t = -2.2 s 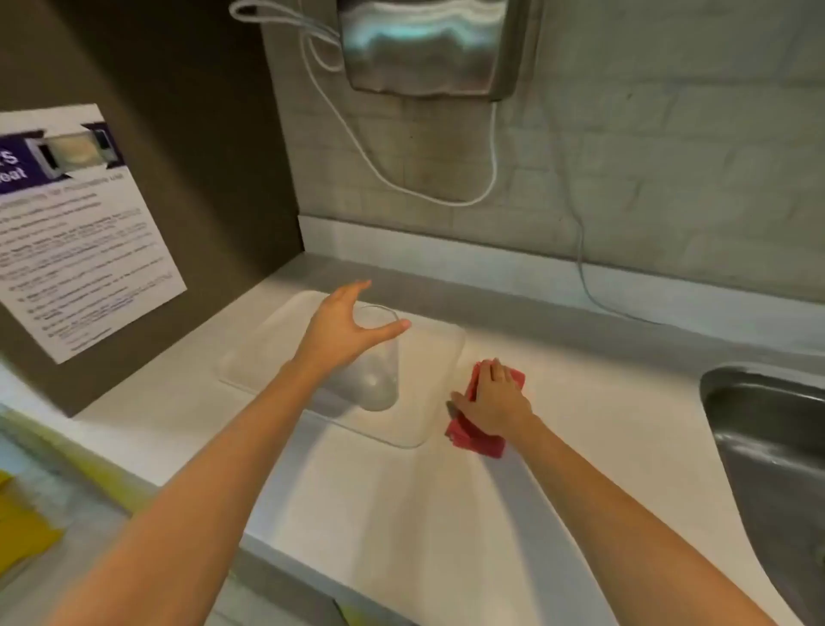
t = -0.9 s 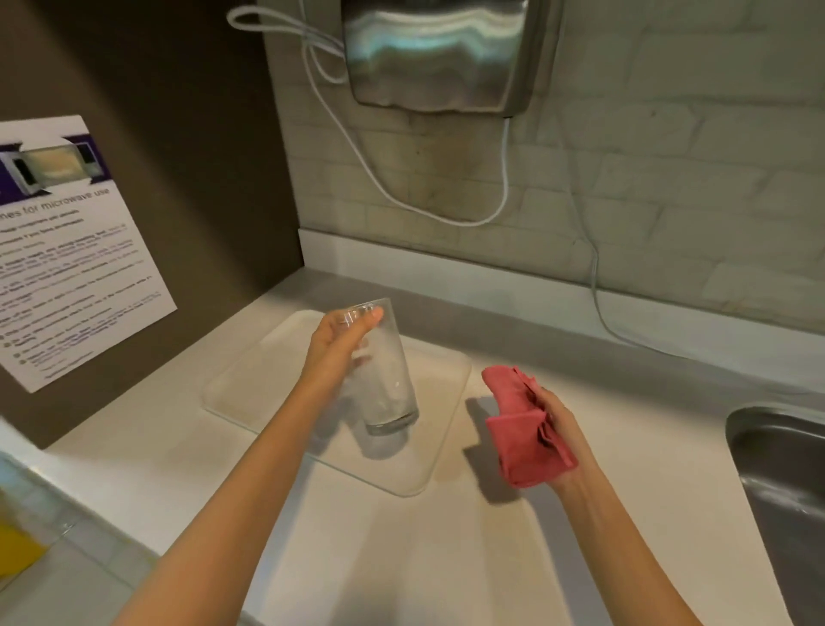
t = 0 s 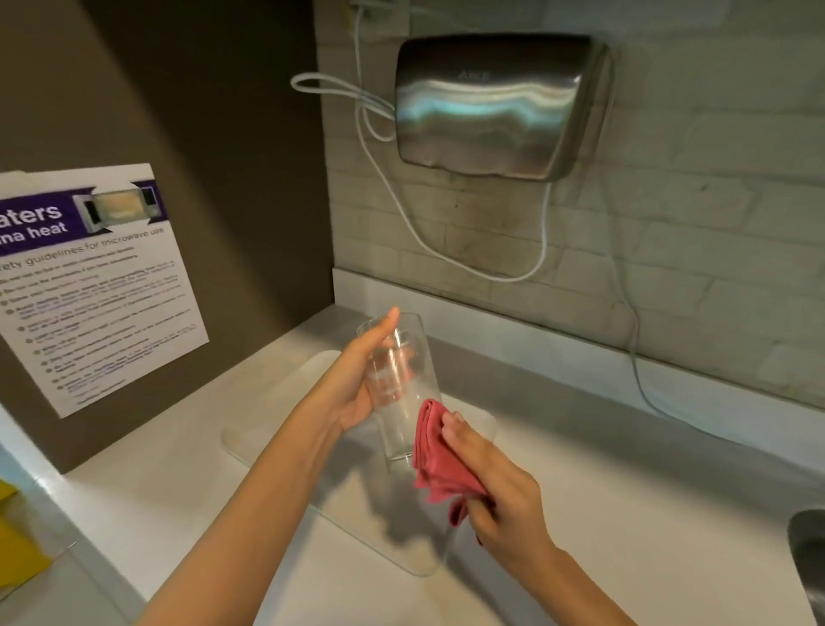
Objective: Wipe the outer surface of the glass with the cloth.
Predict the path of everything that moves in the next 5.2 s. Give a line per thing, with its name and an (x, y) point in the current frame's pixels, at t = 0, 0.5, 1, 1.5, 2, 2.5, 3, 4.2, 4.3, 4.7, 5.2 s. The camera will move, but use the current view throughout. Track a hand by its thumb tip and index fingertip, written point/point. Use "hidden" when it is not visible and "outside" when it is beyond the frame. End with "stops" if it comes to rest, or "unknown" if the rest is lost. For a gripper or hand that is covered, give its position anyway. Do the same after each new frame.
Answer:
clear drinking glass: (402, 391) (418, 425) (400, 416) (404, 413) (404, 407) (406, 396) (405, 404) (397, 402) (411, 411) (391, 391) (396, 369)
red cloth: (445, 462) (422, 394) (412, 375) (411, 379) (443, 395) (448, 408) (434, 407) (432, 430) (419, 374) (420, 463) (441, 478)
left hand: (403, 320)/(413, 349) (412, 329)/(439, 356) (391, 326)/(427, 348) (398, 328)/(426, 349) (394, 326)/(427, 351) (388, 320)/(424, 342) (396, 328)/(430, 351) (388, 330)/(408, 350) (402, 333)/(433, 354) (366, 326)/(399, 343) (362, 302)/(398, 316)
right hand: (471, 474)/(444, 418) (465, 402)/(404, 356) (438, 389)/(399, 342) (452, 394)/(397, 347) (464, 403)/(433, 338) (456, 407)/(441, 341) (448, 406)/(421, 347) (446, 431)/(412, 379) (434, 391)/(411, 331) (443, 483)/(396, 444) (442, 409)/(419, 410)

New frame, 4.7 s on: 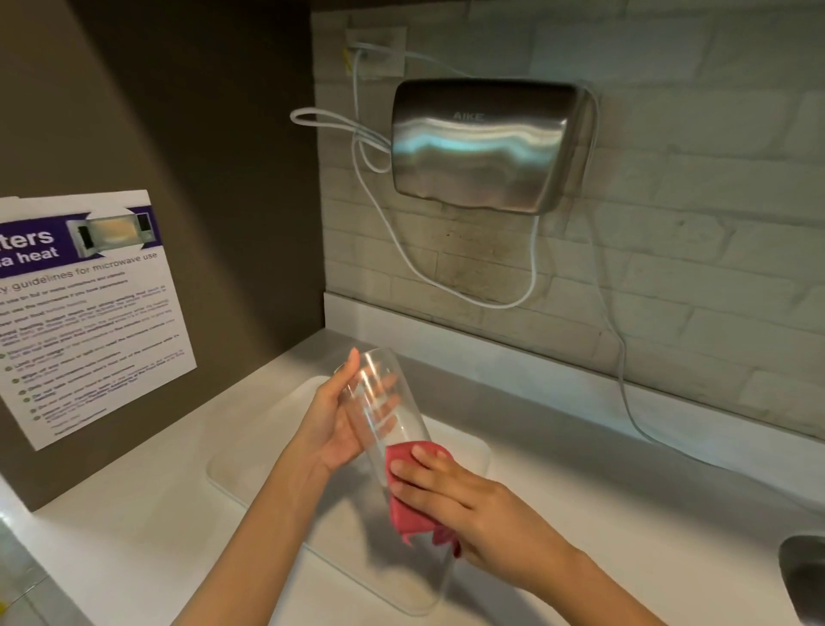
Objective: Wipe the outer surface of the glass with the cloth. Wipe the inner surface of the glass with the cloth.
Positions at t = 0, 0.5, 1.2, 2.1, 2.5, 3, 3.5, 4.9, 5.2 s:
clear drinking glass: (388, 421) (394, 399) (382, 386) (413, 417) (408, 410) (408, 414) (382, 412) (400, 416) (395, 403)
red cloth: (418, 496) (438, 511) (431, 481) (411, 371) (421, 387) (426, 400) (420, 491) (441, 461) (405, 369)
left hand: (363, 355)/(395, 372) (360, 331)/(395, 345) (393, 385)/(380, 387) (390, 403)/(416, 400) (381, 398)/(411, 396) (380, 402)/(406, 393) (362, 400)/(390, 391) (374, 400)/(407, 388) (370, 385)/(408, 380)
right hand: (441, 516)/(393, 476) (439, 439)/(415, 440) (417, 444)/(431, 405) (416, 388)/(400, 346) (442, 398)/(408, 352) (438, 405)/(405, 360) (419, 467)/(414, 415) (444, 445)/(436, 399) (419, 393)/(399, 336)

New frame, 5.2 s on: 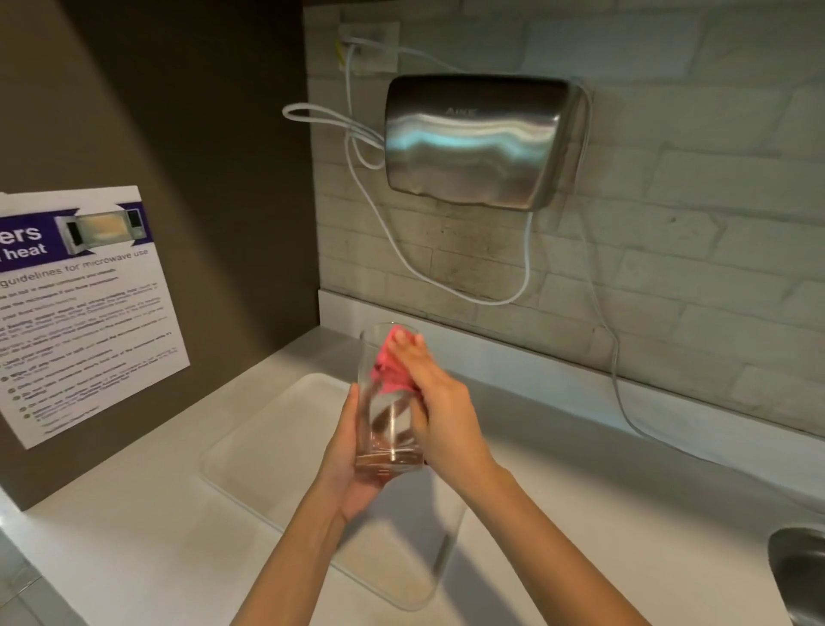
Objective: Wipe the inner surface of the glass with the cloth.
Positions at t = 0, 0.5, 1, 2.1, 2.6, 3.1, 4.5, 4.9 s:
clear drinking glass: (389, 399) (404, 425) (417, 428) (378, 411) (402, 392) (357, 406) (371, 400) (376, 395)
red cloth: (398, 365) (409, 373) (427, 371) (432, 481) (410, 491) (430, 484) (409, 482) (452, 483)
left hand: (364, 381)/(402, 377) (383, 400)/(411, 401) (390, 402)/(411, 394) (358, 393)/(386, 382) (408, 389)/(385, 378) (339, 374)/(380, 390) (358, 367)/(388, 396) (384, 367)/(387, 374)
right hand: (413, 389)/(393, 332) (426, 387)/(388, 341) (459, 396)/(423, 334) (425, 467)/(416, 421) (411, 431)/(400, 421) (439, 437)/(426, 427) (407, 487)/(410, 436) (456, 439)/(444, 420)

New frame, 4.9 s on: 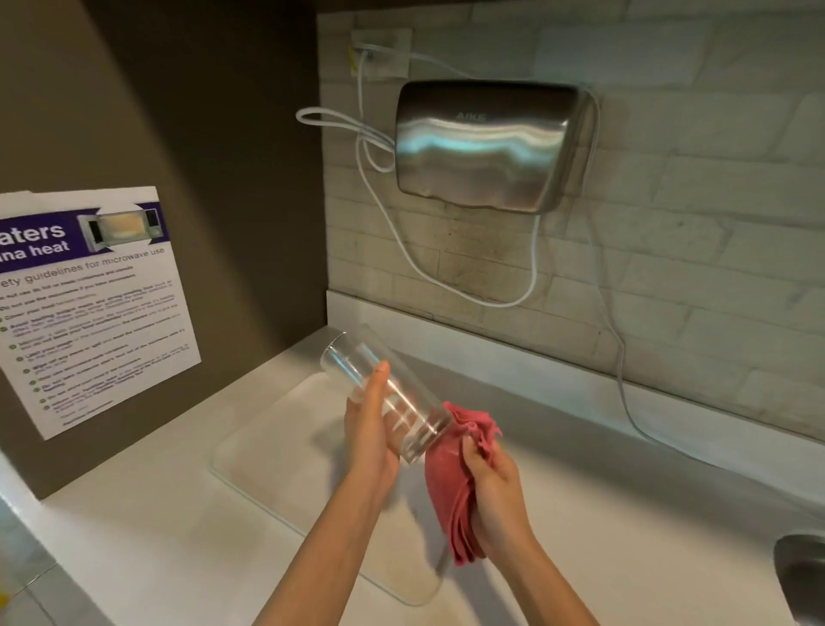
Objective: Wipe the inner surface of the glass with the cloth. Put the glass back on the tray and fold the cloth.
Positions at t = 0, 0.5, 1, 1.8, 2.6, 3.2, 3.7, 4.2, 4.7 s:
clear drinking glass: (384, 392) (420, 413) (421, 422) (396, 412) (400, 451) stops
red cloth: (458, 480) (454, 462) (452, 412) (497, 470) (504, 494) (506, 466) (507, 513) (531, 543) (508, 569)
left hand: (392, 365)/(395, 372) (442, 401)/(428, 381) (451, 422)/(425, 383) (427, 418)/(390, 383) (429, 465)/(393, 428) (532, 517)/(514, 442) (507, 484)/(507, 459) (516, 570)/(514, 559) (501, 588)/(485, 565)
right hand: (462, 438)/(450, 419) (429, 401)/(413, 399) (448, 368)/(435, 362) (499, 410)/(497, 413) (506, 434)/(501, 439) (501, 428)/(515, 427) (501, 486)/(500, 462) (523, 481)/(528, 472) (502, 507)/(498, 493)

